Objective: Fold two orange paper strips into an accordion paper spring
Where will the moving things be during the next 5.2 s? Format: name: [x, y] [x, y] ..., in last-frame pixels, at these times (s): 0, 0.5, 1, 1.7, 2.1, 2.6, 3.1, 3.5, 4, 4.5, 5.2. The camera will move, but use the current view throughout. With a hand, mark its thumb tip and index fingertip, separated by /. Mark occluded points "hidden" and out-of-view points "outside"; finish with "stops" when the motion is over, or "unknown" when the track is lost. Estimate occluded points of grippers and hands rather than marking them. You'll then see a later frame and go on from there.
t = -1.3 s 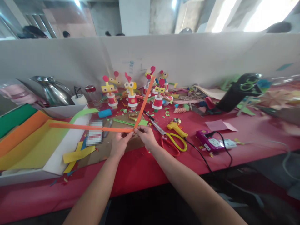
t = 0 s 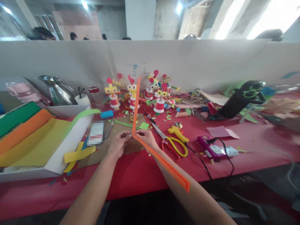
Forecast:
joined orange paper strips: [134, 134] [132, 134] [131, 133] [129, 133] [131, 133] [129, 131] [125, 130] [127, 130] [129, 131] stops
yellow hot glue gun: [177, 132] [177, 132] [177, 132] [177, 132] [177, 132] [177, 132] [177, 132] [177, 132] [177, 131] [164, 127] [150, 135]
left hand: [133, 135]/[130, 133] [132, 134]/[129, 132] [131, 132]/[130, 132] [131, 134]/[130, 135] [132, 136]/[131, 132] [128, 132]/[127, 129] [125, 131]/[123, 128] [125, 131]/[126, 128] [127, 132]/[128, 129] stops
right hand: [134, 133]/[134, 135] [131, 137]/[129, 136] [134, 133]/[133, 134] [132, 136]/[131, 135] [135, 136]/[131, 134] [133, 138]/[128, 132] [134, 141]/[126, 131] [137, 137]/[131, 129] [178, 136]/[179, 131] [160, 133]/[161, 137] [146, 141]/[148, 146]

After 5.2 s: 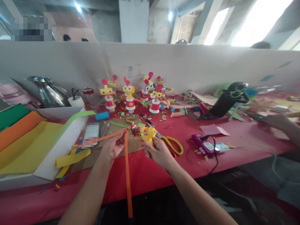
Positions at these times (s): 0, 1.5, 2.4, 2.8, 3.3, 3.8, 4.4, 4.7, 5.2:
joined orange paper strips: [126, 131] [125, 131] [129, 137] [129, 138] [130, 138] [132, 135] stops
yellow hot glue gun: [147, 134] [173, 130] [176, 133] stops
left hand: [123, 133]/[124, 130] [124, 133]/[123, 130] [128, 136]/[127, 134] [128, 137]/[127, 135] [128, 137]/[128, 135] [131, 136]/[130, 134] stops
right hand: [143, 140]/[144, 145] [175, 132]/[175, 129] [135, 138]/[128, 136] [134, 139]/[128, 135] [134, 139]/[130, 136] [133, 137]/[132, 136] [133, 135]/[134, 136] stops

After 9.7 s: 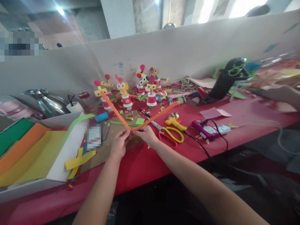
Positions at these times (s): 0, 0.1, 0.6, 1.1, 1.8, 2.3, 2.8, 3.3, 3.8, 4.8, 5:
left hand: [131, 130]/[129, 130] [131, 131]/[128, 131] [133, 131]/[132, 132] [132, 134]/[130, 135] [130, 135]/[130, 134] [129, 133]/[129, 132] [133, 135]/[132, 136] [131, 136]/[132, 140] [130, 134]/[130, 139] [126, 131]/[128, 135] [130, 133]/[130, 134]
right hand: [132, 131]/[131, 131] [132, 132]/[131, 132] [133, 132]/[130, 132] [130, 135]/[132, 132] [132, 134]/[132, 135] [130, 134]/[130, 134] [133, 136]/[131, 137] stops

